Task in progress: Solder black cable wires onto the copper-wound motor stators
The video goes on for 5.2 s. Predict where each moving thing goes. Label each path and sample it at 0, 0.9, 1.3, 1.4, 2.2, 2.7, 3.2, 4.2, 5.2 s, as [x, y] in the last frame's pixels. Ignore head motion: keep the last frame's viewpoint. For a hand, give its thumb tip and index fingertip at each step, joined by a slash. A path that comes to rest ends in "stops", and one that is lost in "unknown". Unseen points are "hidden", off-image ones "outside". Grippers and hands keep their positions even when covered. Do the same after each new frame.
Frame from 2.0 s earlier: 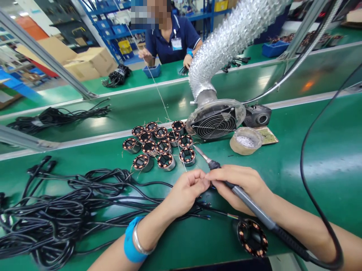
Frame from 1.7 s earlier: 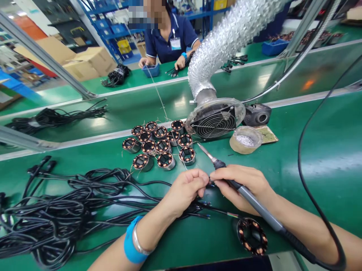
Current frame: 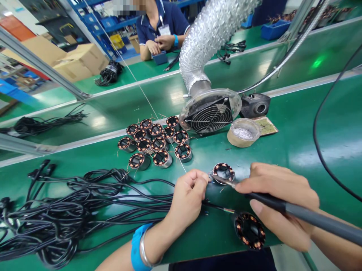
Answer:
soldering iron: [286, 208] [268, 193] [239, 194] [248, 192] [247, 191] [245, 193] [243, 184] [294, 188] [300, 195]
bundled black cable: [99, 183] [99, 183] [100, 182] [99, 182] [101, 181] [103, 181] [104, 180] [107, 180] [110, 179]
thin silver solder wire: [148, 102] [146, 101] [142, 97] [141, 96] [142, 96] [140, 96] [140, 98] [148, 102] [149, 105]
left hand: [208, 173]/[208, 186] [208, 173]/[206, 189] [209, 180]/[207, 194] [208, 179]/[206, 191] [213, 176]/[207, 188] [209, 176]/[203, 188] [210, 174]/[207, 184] stops
right hand: [256, 197]/[239, 195] [239, 178]/[230, 170] [219, 180]/[210, 184] [222, 180]/[214, 182] [224, 182]/[220, 178] [226, 183]/[216, 179] [225, 171]/[218, 170] [259, 183]/[247, 182] [263, 175]/[253, 166]

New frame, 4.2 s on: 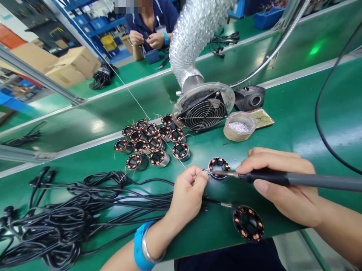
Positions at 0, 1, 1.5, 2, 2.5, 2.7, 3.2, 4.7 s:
soldering iron: [287, 179] [292, 186] [255, 173] [239, 179] [238, 179] [236, 178] [235, 178] [248, 208]
copper-wound motor stator: [218, 169] [218, 169] [218, 168] [216, 168] [216, 167] [216, 167] [215, 166] [224, 192]
copper-wound motor stator: [248, 223] [248, 223] [248, 223] [248, 223] [248, 223] [248, 223] [248, 223] [234, 224]
bundled black cable: [101, 184] [108, 180] [105, 181] [107, 177] [108, 175] [109, 174] [103, 176] [95, 192]
thin silver solder wire: [137, 102] [139, 105] [140, 106] [142, 102] [149, 99] [148, 99] [150, 104] [91, 134]
left hand: [208, 170]/[203, 183] [208, 171]/[203, 184] [207, 171]/[204, 183] [209, 175]/[203, 179] [204, 171]/[202, 177] [206, 170]/[207, 177] [203, 169]/[204, 176] [96, 187]/[103, 169]
right hand: [253, 177]/[241, 176] [256, 168]/[245, 159] [232, 164]/[225, 158] [222, 173]/[217, 171] [219, 172]/[214, 170] [217, 171]/[213, 169] [215, 171]/[210, 166] [233, 208]/[220, 194]

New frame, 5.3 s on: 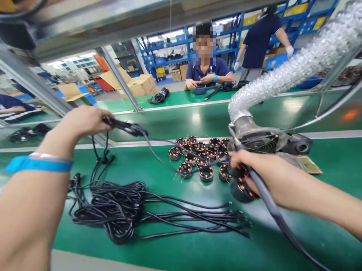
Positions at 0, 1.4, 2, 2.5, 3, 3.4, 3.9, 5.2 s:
soldering iron: [256, 179] hidden hidden [320, 200] [310, 218] [301, 225] [285, 223] hidden
copper-wound motor stator: [236, 167] [190, 130] stops
copper-wound motor stator: [244, 188] [183, 133] stops
bundled black cable: [127, 128] [145, 126] stops
copper-wound motor stator: [175, 154] [175, 154] [175, 153] [175, 162] [283, 213] [272, 216] [267, 213] hidden
copper-wound motor stator: [181, 143] [181, 143] [179, 143] [177, 148] [263, 192] [250, 187] stops
thin silver solder wire: hidden hidden hidden hidden [291, 113] [210, 117] [215, 116] [224, 127]
left hand: [111, 125]/[111, 119] [148, 126]/[145, 123] [173, 152]/[179, 148] [168, 156]/[176, 156] [261, 194]/[273, 201] [253, 206]/[244, 219] [246, 207]/[245, 212] [266, 225]/[270, 240]

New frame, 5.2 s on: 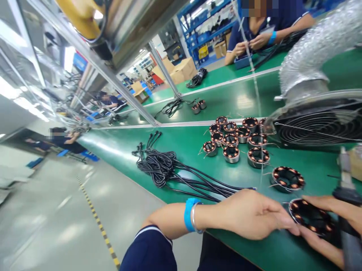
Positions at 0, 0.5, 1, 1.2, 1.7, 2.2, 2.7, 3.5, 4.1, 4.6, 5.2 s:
soldering iron: hidden hidden outside outside outside outside [334, 234] [340, 224] outside hidden outside
bundled black cable: [161, 164] [161, 164] [166, 168] [171, 163] [168, 161] [171, 157] [171, 157] [176, 158] stops
thin silver solder wire: [258, 98] [235, 105] [241, 84] [244, 98] [288, 78] [241, 83] [246, 82] [245, 89] [247, 95] [255, 96] [255, 97]
left hand: [292, 221]/[295, 238] [213, 178]/[215, 181] [225, 176]/[218, 181] [243, 187]/[235, 192] [299, 195]/[292, 212] [298, 194]/[293, 206] [287, 178]/[270, 192] [290, 200]/[280, 207] [287, 184]/[275, 193] [285, 187]/[280, 195] [283, 188]/[281, 195]

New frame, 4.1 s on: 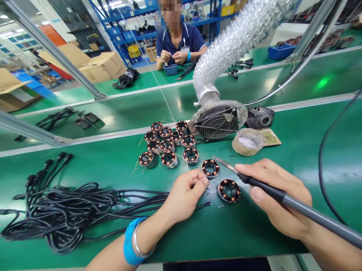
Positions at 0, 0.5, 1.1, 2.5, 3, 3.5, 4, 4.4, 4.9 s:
soldering iron: [284, 198] [293, 189] [288, 190] [284, 218] [289, 218] [291, 214] [254, 200] [250, 204] [250, 199]
bundled black cable: [76, 203] [78, 201] [81, 200] [82, 198] [83, 197] [81, 198] [74, 201] stops
thin silver solder wire: [167, 104] [174, 106] [174, 106] [175, 107] [174, 107] [172, 105] [168, 100] [167, 99] [157, 98]
left hand: [210, 178]/[204, 188] [209, 180]/[208, 188] [208, 181]/[208, 189] [209, 178]/[208, 187] [209, 178]/[207, 187] [208, 179]/[207, 187] [210, 179]/[207, 189] [213, 185]/[208, 196] [216, 185]/[208, 195]
right hand: [251, 186]/[238, 171] [258, 180]/[249, 178] [254, 183]/[246, 181] [253, 205]/[237, 197] [258, 205]/[242, 196] [256, 196]/[244, 182] [227, 182]/[222, 181] [224, 190]/[217, 190] [221, 190]/[221, 187]

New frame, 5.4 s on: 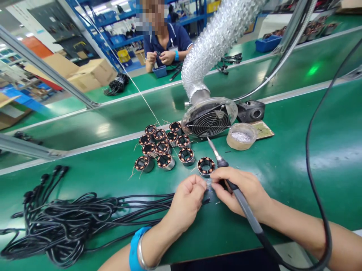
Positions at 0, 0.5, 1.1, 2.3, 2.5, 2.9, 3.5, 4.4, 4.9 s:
soldering iron: [238, 193] [301, 197] [285, 194] [292, 212] [293, 212] [295, 211] [242, 207] [249, 207] [246, 206]
bundled black cable: [78, 211] [78, 211] [81, 209] [83, 208] [84, 208] [85, 208] [82, 208] [77, 211] [88, 209]
thin silver solder wire: [146, 102] [152, 105] [154, 109] [154, 109] [154, 109] [153, 109] [147, 105] [145, 104] [136, 100]
left hand: [211, 178]/[203, 190] [210, 182]/[202, 193] [208, 183]/[203, 194] [209, 184]/[203, 196] [208, 184]/[203, 196] [210, 183]/[204, 195] [209, 187]/[209, 206] [214, 183]/[202, 195] [213, 185]/[203, 198]
right hand: [219, 183]/[212, 180] [261, 188]/[245, 177] [253, 189]/[244, 188] [259, 204]/[246, 199] [261, 203]/[247, 199] [261, 198]/[248, 191] [221, 190]/[212, 194] [224, 200]/[218, 193] [226, 193]/[217, 189]

